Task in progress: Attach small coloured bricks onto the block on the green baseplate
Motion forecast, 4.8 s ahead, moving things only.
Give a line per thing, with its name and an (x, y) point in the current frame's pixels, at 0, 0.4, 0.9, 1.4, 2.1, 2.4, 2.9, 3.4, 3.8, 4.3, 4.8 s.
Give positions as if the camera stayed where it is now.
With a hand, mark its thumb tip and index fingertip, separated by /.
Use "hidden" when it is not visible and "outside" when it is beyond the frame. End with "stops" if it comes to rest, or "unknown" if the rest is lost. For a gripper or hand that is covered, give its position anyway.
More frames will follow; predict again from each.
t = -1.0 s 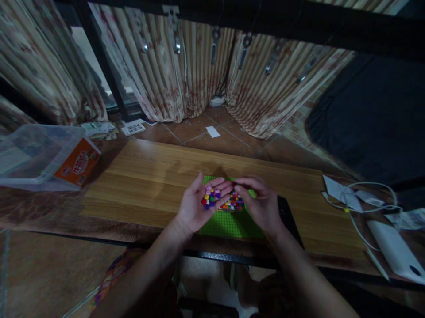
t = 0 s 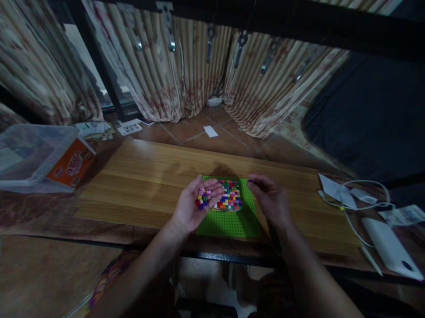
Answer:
left hand: (202, 177)/(216, 182) (201, 177)/(212, 181) (201, 177)/(211, 181) (201, 177)/(212, 181) (200, 176)/(212, 181) (200, 174)/(219, 180) (198, 174)/(222, 181) (202, 184)/(206, 185) (207, 188)/(210, 188) (214, 188)/(212, 191) (216, 188)/(213, 191)
right hand: (247, 184)/(246, 180) (239, 187)/(240, 183) (240, 186)/(239, 182) (239, 187)/(239, 182) (236, 181)/(236, 184) (242, 180)/(239, 181) (217, 196)/(212, 197) (225, 187)/(222, 187) (218, 186)/(217, 186) (216, 187)/(218, 184) (215, 187)/(219, 183)

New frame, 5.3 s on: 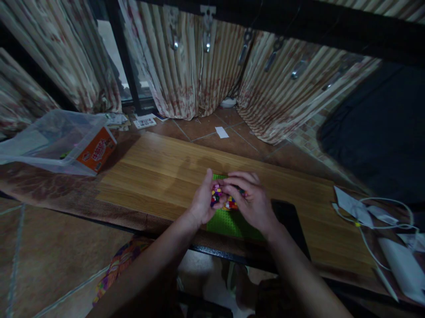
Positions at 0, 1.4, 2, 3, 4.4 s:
left hand: (210, 169)/(226, 186) (227, 186)/(227, 189) (227, 187)/(227, 189) (213, 170)/(225, 184) (219, 176)/(225, 184)
right hand: (231, 186)/(224, 183) (237, 189)/(232, 190) (232, 187)/(233, 185) (238, 181)/(235, 179) (237, 188)/(236, 187)

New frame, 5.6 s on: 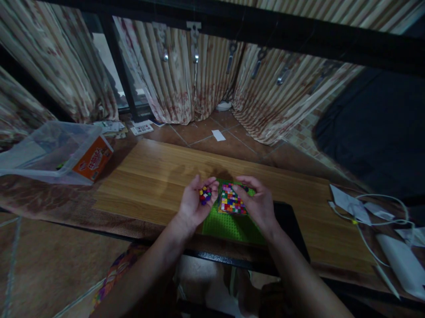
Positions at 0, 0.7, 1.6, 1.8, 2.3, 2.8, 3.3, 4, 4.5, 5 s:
left hand: (200, 176)/(213, 179) (203, 174)/(220, 179) (199, 175)/(213, 180) (202, 177)/(214, 182) (203, 178)/(214, 183) (204, 179)/(214, 184) (202, 177)/(214, 183) (199, 172)/(222, 177) (200, 173)/(217, 176) (199, 172)/(213, 175)
right hand: (233, 187)/(234, 180) (218, 200)/(214, 200) (242, 188)/(236, 185) (241, 189)/(234, 188) (234, 190)/(228, 190) (238, 186)/(236, 183) (231, 186)/(231, 184) (209, 205)/(207, 203) (229, 193)/(222, 191) (241, 189)/(237, 189)

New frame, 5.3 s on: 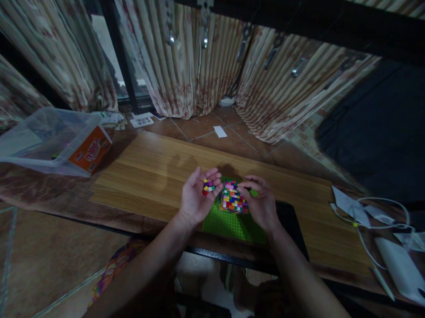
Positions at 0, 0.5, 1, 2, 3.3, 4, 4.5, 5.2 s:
handful of small coloured bricks: (208, 185) (207, 186) (209, 186) (221, 194) (207, 191) (209, 191) (213, 191) (220, 193)
small white brick: hidden hidden hidden (225, 197) (209, 193) (210, 193) (215, 194) (224, 197)
left hand: (200, 168)/(216, 171) (200, 168)/(215, 171) (202, 168)/(217, 171) (208, 170)/(233, 176) (210, 175)/(218, 179) (204, 170)/(219, 177) (206, 169)/(224, 175) (209, 168)/(233, 175)
right hand: (239, 188)/(238, 188) (239, 188)/(238, 188) (237, 187)/(238, 183) (228, 192)/(223, 191) (247, 190)/(242, 189) (240, 190)/(240, 187) (239, 190)/(241, 182) (229, 198)/(222, 194)

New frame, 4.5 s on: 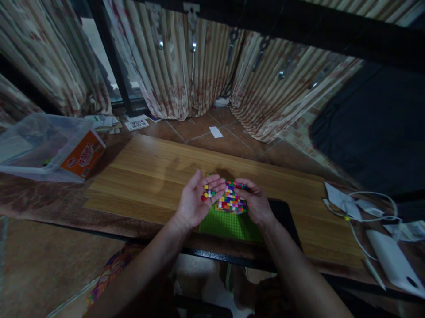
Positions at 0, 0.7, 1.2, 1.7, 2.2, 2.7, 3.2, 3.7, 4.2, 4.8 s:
small red brick: hidden (225, 206) (250, 181) (238, 189) (244, 186) hidden hidden hidden hidden hidden
small white brick: (210, 195) (219, 198) (205, 192) (206, 193) (205, 193) (209, 193) (219, 197) (240, 191) stops
left hand: (200, 171)/(218, 177) (203, 170)/(227, 176) (198, 170)/(212, 175) (200, 172)/(212, 176) (200, 172)/(212, 177) (199, 170)/(217, 175) (201, 168)/(226, 173) (203, 169)/(224, 173) stops
right hand: (234, 190)/(236, 182) (224, 198)/(216, 195) (250, 186)/(246, 183) (239, 190)/(237, 192) (245, 187)/(243, 188) (237, 185)/(237, 183) (235, 193)/(232, 189) (241, 193)/(238, 192) (244, 191)/(242, 192) (240, 191)/(242, 188)

